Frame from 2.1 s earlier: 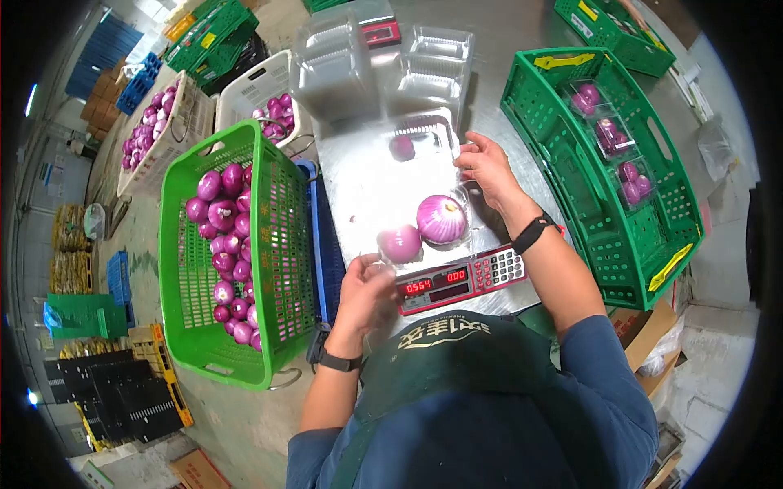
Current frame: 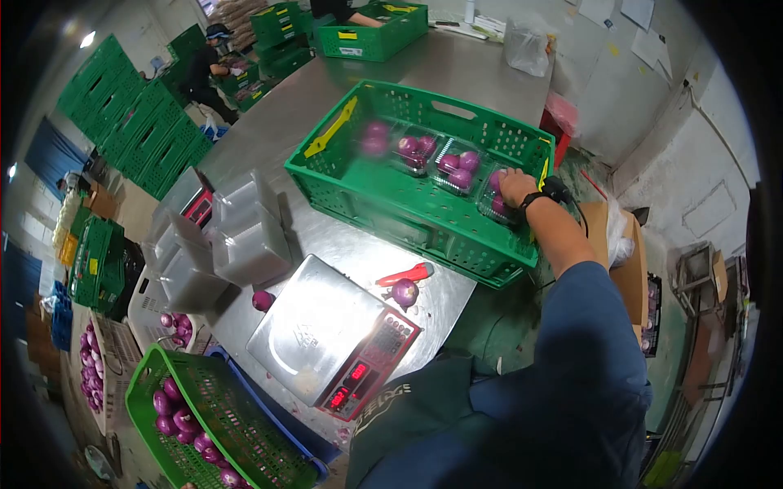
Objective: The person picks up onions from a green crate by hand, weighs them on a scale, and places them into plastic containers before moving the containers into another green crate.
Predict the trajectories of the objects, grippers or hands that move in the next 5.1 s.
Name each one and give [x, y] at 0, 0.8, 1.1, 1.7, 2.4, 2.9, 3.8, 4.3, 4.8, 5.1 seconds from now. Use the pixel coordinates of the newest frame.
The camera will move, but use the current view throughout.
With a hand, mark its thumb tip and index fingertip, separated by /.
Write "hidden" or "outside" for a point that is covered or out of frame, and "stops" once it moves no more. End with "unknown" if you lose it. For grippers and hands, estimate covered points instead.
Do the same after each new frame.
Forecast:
clear clamshell pack of two onions: [499, 198] [500, 181] stops
clear plastic clamshell container: hidden hidden hidden [261, 251] [301, 343] stops
red onion: hidden hidden hidden [260, 463] [199, 468] [206, 431] [228, 471] [270, 386] [275, 378] [287, 368]
red onion: hidden hidden hidden hidden [208, 457] [199, 452] [195, 458] [235, 367] [247, 350] [262, 339]
left hand: [189, 485]/[191, 487] [253, 474]/[249, 476] [267, 472]/[258, 469] [273, 466]/[252, 460] [202, 469]/[193, 456] [205, 453]/[205, 444] [194, 460]/[201, 447] [217, 464]/[214, 464] [237, 453]/[232, 445] [236, 452]/[234, 445]
right hand: [509, 191]/[507, 175] [411, 241]/[414, 223] [262, 300]/[256, 288] [232, 267]/[240, 256] [300, 399]/[280, 381] [210, 441]/[192, 414] [214, 472]/[189, 427] [234, 365]/[240, 346] [249, 357]/[255, 324] [262, 348]/[270, 314]

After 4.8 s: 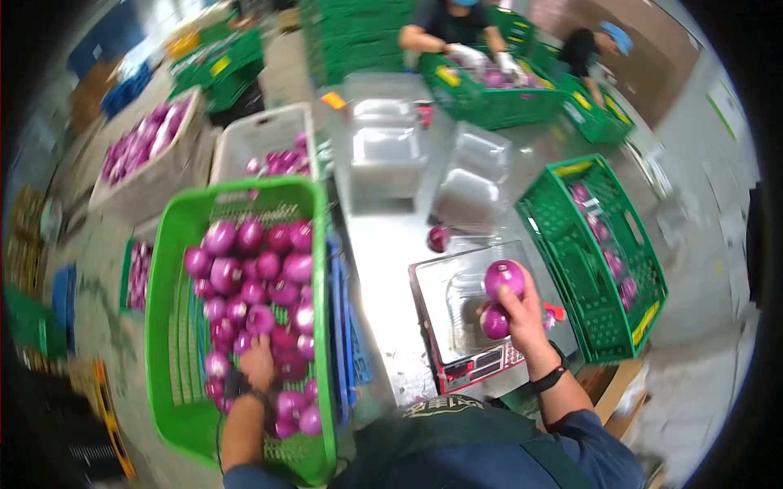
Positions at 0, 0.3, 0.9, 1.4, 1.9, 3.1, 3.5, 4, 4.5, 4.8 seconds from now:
clear plastic clamshell container: [471, 303] [471, 303] [471, 303] [471, 303] [471, 303] [486, 320] [480, 315] stops
red onion: [504, 281] [518, 282] [489, 310] [491, 328] hidden [485, 332] stops
red onion: hidden hidden [229, 346] [434, 341] [492, 310] [487, 303] stops
left hand: [264, 351]/[264, 339] [264, 350]/[266, 340] [235, 356]/[228, 333] [481, 363]/[450, 313] [517, 318]/[512, 293] [470, 361]/[464, 360] [469, 354]/[461, 356] [441, 358]/[437, 363] [435, 359]/[432, 363] [435, 359]/[430, 361]
right hand: [501, 288]/[508, 264] [513, 289]/[521, 266] [490, 332]/[485, 289] [496, 346]/[487, 314] [517, 340]/[522, 329] [541, 340]/[532, 311] [528, 328]/[523, 314] [536, 325]/[530, 315] stops

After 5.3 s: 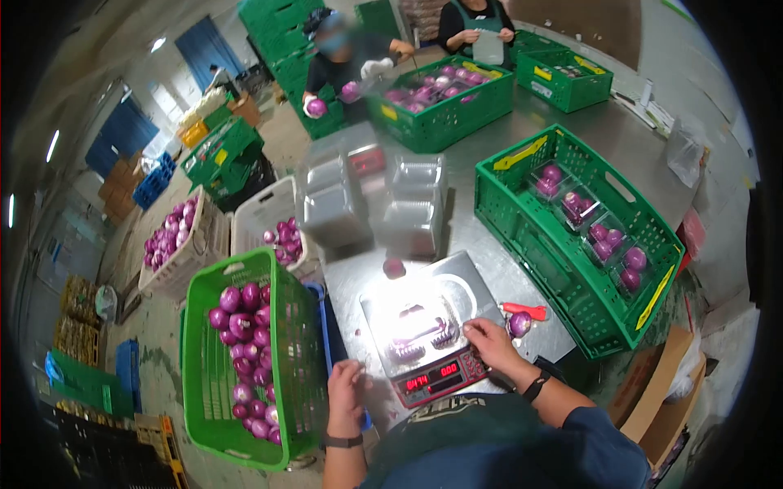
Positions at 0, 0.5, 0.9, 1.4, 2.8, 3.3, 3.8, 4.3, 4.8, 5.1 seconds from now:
clear plastic clamshell container: [420, 330] [420, 330] [418, 329] [430, 282] hidden [514, 205] hidden hidden hidden hidden
red onion: hidden [437, 328] [436, 328] [456, 272] hidden hidden hidden hidden hidden hidden
red onion: [406, 348] [406, 348] [405, 346] [424, 306] hidden hidden hidden hidden hidden hidden
red onion: [414, 319] [414, 319] [412, 316] [415, 269] hidden hidden hidden hidden hidden hidden
clear plastic clamshell container: hidden hidden hidden hidden hidden [399, 215] [400, 227] [412, 308] [418, 319] [418, 319]
left hand: [353, 362]/[354, 365] [347, 352]/[347, 353] [387, 331]/[379, 323] [396, 326]/[376, 297] [271, 421]/[275, 435] [274, 426]/[280, 434] [170, 401]/[162, 400] [238, 352]/[227, 348] [243, 344]/[237, 348] [208, 332]/[227, 333]
right hand: [466, 330]/[467, 329] [469, 332]/[468, 330] [451, 339]/[452, 330] [457, 279]/[475, 248] [516, 168]/[523, 151] [386, 230]/[395, 223] [388, 229]/[401, 224] [409, 333]/[411, 326] [376, 370]/[366, 341] [305, 357]/[295, 331]

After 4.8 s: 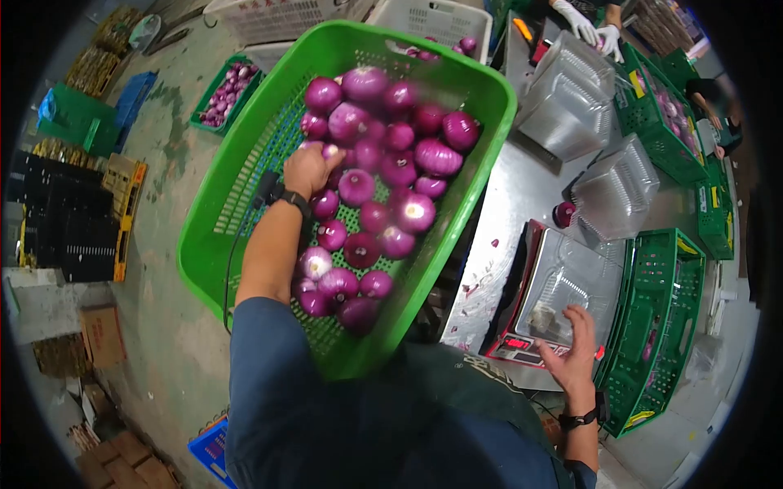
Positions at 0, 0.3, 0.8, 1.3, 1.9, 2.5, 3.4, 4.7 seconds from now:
clear plastic clamshell container: [565, 300] [565, 300] [565, 300] [565, 300] [565, 300] [565, 300] [565, 300] [574, 315]
red onion: [321, 155] [353, 150] [499, 279] [550, 294] [614, 321] [624, 335] [600, 328] [599, 331]
red onion: hidden [335, 193] [338, 296] [327, 278] [312, 252] [569, 415] [582, 330] [580, 328]
red onion: hidden hidden hidden hidden [327, 176] [597, 359] [596, 304] [595, 313]
left hand: [342, 153]/[322, 150] [347, 125]/[368, 143] [376, 257]/[385, 241] [267, 232]/[263, 220] [321, 192]/[329, 161] [599, 384]/[598, 324] [587, 319]/[604, 301] [548, 333]/[545, 328]
right hand: [545, 342]/[567, 314] [516, 294]/[539, 257] [499, 294]/[512, 245] [560, 289]/[561, 266] [616, 317]/[622, 301] [614, 345]/[636, 318] [591, 338]/[608, 321] [594, 368]/[615, 330]

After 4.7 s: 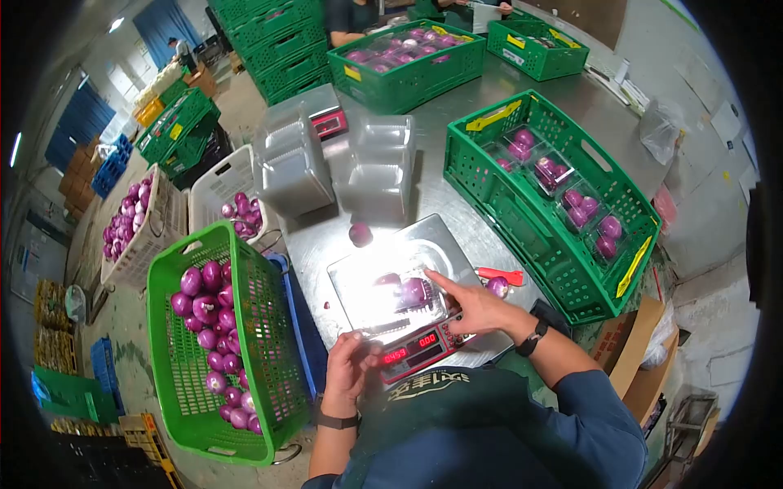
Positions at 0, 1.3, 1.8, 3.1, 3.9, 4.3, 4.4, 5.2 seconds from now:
clear plastic clamshell container: [398, 300] [561, 173] [523, 193] hidden hidden hidden hidden hidden
red onion: [416, 292] [574, 170] hidden hidden hidden hidden hidden hidden
red onion: [385, 311] [558, 189] [519, 193] hidden hidden hidden hidden hidden
red onion: [389, 287] [556, 166] hidden hidden hidden hidden hidden hidden
clear plastic clamshell container: hidden hidden hidden [383, 187] [390, 288] stops
large red onion: hidden hidden hidden [187, 284] [186, 302] [267, 318] [308, 304] [372, 305]
large red onion: hidden hidden hidden hidden hidden [162, 329] [162, 329] [198, 308]
left hand: [360, 339]/[360, 336] [289, 351]/[284, 352] [232, 412]/[232, 415] [187, 300]/[174, 287] [168, 302]/[178, 288] [224, 328]/[233, 313] [205, 318]/[209, 310] [236, 298]/[219, 287]
right hand: [451, 318]/[430, 275] [577, 164]/[596, 166] [528, 190]/[539, 182] [356, 193]/[369, 192] [340, 349]/[327, 308] [261, 348]/[244, 293] [291, 336]/[292, 281] [359, 321]/[368, 281]

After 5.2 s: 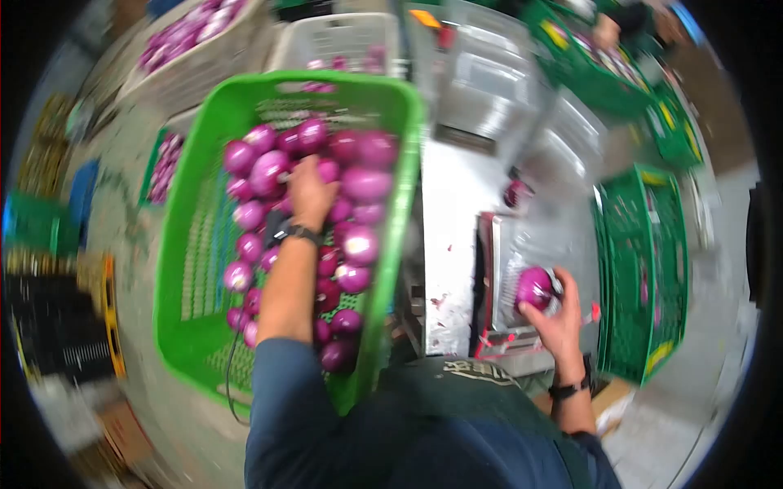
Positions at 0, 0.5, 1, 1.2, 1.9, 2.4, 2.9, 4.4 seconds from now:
clear plastic clamshell container: [529, 279] [529, 279] [529, 279] [529, 279] [529, 279] [529, 279] [536, 288] [673, 295]
large red onion: [535, 290] [533, 294] [533, 294] [533, 294] [549, 299] [544, 307] [541, 308] [678, 304]
large red onion: [274, 175] [334, 215] [575, 386] [616, 341] [607, 303] [585, 304] [581, 302] [692, 303]
left hand: [334, 184]/[316, 159] [324, 231]/[322, 179] [549, 407]/[569, 367] [549, 350]/[545, 315] [570, 319]/[572, 291] [555, 324]/[558, 292] [527, 339]/[517, 327] [488, 362]/[482, 348]
right hand: [528, 305]/[558, 272] [587, 301]/[602, 282] [576, 395]/[554, 352] [608, 349]/[602, 312] [589, 317]/[613, 284] [573, 313]/[590, 290] [591, 292]/[603, 256] [689, 309]/[691, 315]

